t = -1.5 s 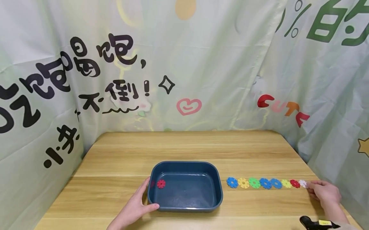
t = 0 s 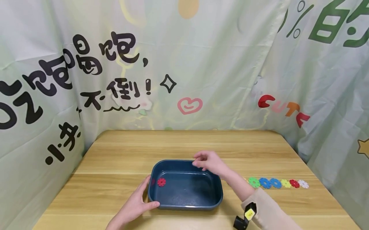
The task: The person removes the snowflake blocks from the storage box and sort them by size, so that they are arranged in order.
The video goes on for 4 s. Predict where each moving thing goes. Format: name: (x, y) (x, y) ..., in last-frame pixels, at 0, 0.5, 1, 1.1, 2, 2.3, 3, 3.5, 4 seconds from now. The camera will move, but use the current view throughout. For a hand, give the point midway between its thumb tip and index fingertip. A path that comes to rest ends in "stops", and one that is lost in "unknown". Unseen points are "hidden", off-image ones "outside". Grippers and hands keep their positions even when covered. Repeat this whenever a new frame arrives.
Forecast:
red snowflake block: (161, 182) (161, 182) (161, 182) (161, 182) (162, 182) (163, 179) (177, 167) (201, 162) (238, 160)
right hand: (196, 162) (170, 174) (164, 180) (164, 181) (165, 185) (165, 183) (178, 167) (204, 161) (243, 161)

